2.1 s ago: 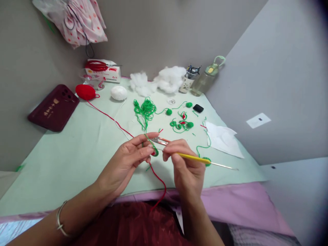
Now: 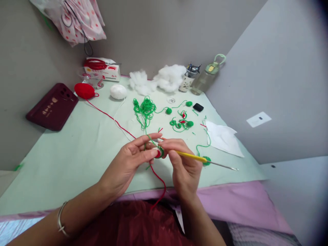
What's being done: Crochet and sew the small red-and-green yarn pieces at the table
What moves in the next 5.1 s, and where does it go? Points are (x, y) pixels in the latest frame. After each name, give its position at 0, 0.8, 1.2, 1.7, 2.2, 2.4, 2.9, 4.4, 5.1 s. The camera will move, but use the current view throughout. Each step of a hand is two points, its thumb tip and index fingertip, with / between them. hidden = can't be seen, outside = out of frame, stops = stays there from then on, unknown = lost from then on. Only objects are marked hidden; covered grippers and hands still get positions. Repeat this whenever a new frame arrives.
yellow-handled crochet hook: (193, 156) (195, 146) (173, 182) (188, 169) (194, 151) (197, 150) (197, 176) (204, 161) (197, 157)
left hand: (158, 149)/(159, 134) (158, 148)/(162, 140) (159, 150)/(158, 133) (160, 149)/(162, 136) (161, 148)/(163, 138) (158, 146)/(160, 138) (159, 146)/(160, 139) (159, 147)/(161, 135) (160, 148)/(162, 139)
right hand: (173, 150)/(165, 149) (181, 146)/(172, 147) (160, 160)/(154, 152) (165, 155)/(158, 150) (177, 147)/(170, 146) (182, 147)/(174, 147) (175, 159)/(167, 154) (182, 154)/(172, 152) (177, 150)/(169, 150)

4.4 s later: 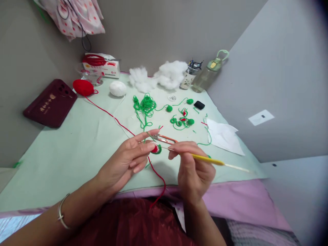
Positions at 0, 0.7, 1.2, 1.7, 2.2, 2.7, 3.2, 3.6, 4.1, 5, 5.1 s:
yellow-handled crochet hook: (205, 159) (198, 156) (197, 153) (199, 154) (188, 178) (199, 165) (181, 186) (174, 184) (196, 156) (176, 190) (172, 186)
small red-and-green crochet piece: (156, 149) (159, 149) (160, 150) (159, 148) (159, 147) (162, 151) (161, 149) (162, 150) (162, 151) (158, 157) (162, 152)
left hand: (158, 144)/(161, 133) (160, 146)/(162, 137) (162, 147)/(164, 137) (161, 146)/(161, 137) (164, 147)/(161, 130) (165, 149)/(162, 132) (163, 147)/(162, 136) (165, 150)/(164, 135) (163, 151)/(165, 137) (163, 152)/(160, 133) (162, 149)/(164, 136)
right hand: (183, 152)/(172, 150) (177, 148)/(169, 148) (177, 149)/(169, 147) (180, 148)/(171, 148) (167, 158)/(161, 151) (175, 154)/(168, 151) (163, 160)/(159, 153) (165, 158)/(160, 151) (175, 149)/(169, 147) (162, 164)/(156, 157) (163, 160)/(156, 154)

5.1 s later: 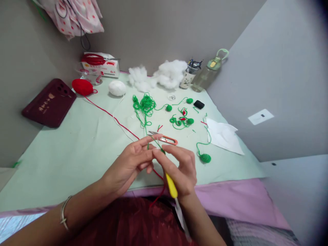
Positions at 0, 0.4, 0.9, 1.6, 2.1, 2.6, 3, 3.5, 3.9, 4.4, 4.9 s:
yellow-handled crochet hook: (171, 185) (194, 159) (195, 153) (201, 168) (200, 156) (199, 153) (198, 147) (189, 178) (198, 155) (198, 152) (202, 159)
right hand: (163, 160)/(156, 154) (170, 154)/(163, 149) (174, 147)/(167, 146) (177, 157)/(167, 154) (183, 149)/(173, 149) (181, 148)/(173, 147) (185, 145)/(175, 146) (168, 159)/(160, 153) (180, 148)/(171, 148) (181, 146)/(173, 146) (179, 153)/(169, 151)

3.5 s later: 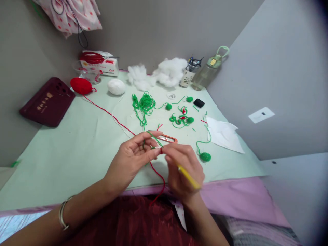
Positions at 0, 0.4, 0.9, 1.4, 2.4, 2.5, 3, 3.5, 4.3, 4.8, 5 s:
yellow-handled crochet hook: (189, 177) (197, 154) (198, 151) (201, 157) (197, 172) (202, 167) (204, 164) (194, 178) (194, 155) (196, 153) (197, 148)
small red-and-green crochet piece: (161, 150) (163, 149) (161, 150) (159, 149) (157, 148) (157, 148) (158, 148) (153, 146) (161, 150) stops
right hand: (167, 157)/(159, 151) (179, 146)/(170, 146) (180, 145)/(172, 145) (178, 152)/(168, 150) (174, 159)/(166, 153) (178, 157)/(169, 152) (182, 155)/(170, 153) (169, 162)/(161, 156) (174, 148)/(165, 146) (178, 147)/(170, 146) (180, 145)/(171, 144)

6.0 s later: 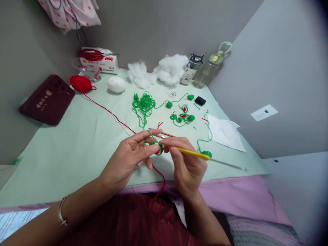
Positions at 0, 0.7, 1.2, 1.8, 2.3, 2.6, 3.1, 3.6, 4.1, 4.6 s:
yellow-handled crochet hook: (194, 154) (195, 145) (208, 161) (198, 173) (204, 152) (173, 175) (196, 145) (203, 167) (194, 177) (176, 190)
right hand: (168, 148)/(160, 144) (179, 143)/(170, 142) (182, 154)/(172, 150) (173, 157)/(164, 153) (184, 146)/(173, 145) (164, 152)/(157, 145) (179, 143)/(170, 142) (176, 157)/(167, 153) (169, 159)/(161, 154) (161, 160)/(155, 154)

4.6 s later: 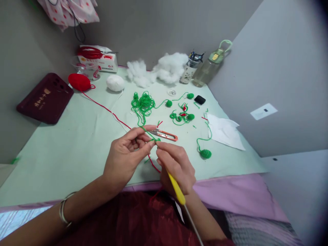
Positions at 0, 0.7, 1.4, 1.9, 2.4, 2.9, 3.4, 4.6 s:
yellow-handled crochet hook: (176, 188) (185, 177) (178, 174) (196, 149) (195, 139) (196, 139) (190, 181) (198, 148)
small red-and-green crochet piece: (156, 141) (157, 146) (158, 147) (158, 147) (154, 152) (160, 149) (154, 142) (163, 148)
left hand: (157, 142)/(156, 129) (159, 141)/(160, 127) (161, 144)/(163, 129) (159, 143)/(162, 130) (156, 145)/(164, 134) (158, 144)/(161, 133) (156, 145)/(159, 133) (163, 146)/(167, 134)
right hand: (161, 159)/(155, 152) (164, 154)/(160, 148) (163, 152)/(158, 145) (174, 143)/(167, 143) (183, 138)/(175, 141) (183, 139)/(174, 141) (163, 159)/(157, 151) (177, 143)/(168, 143)

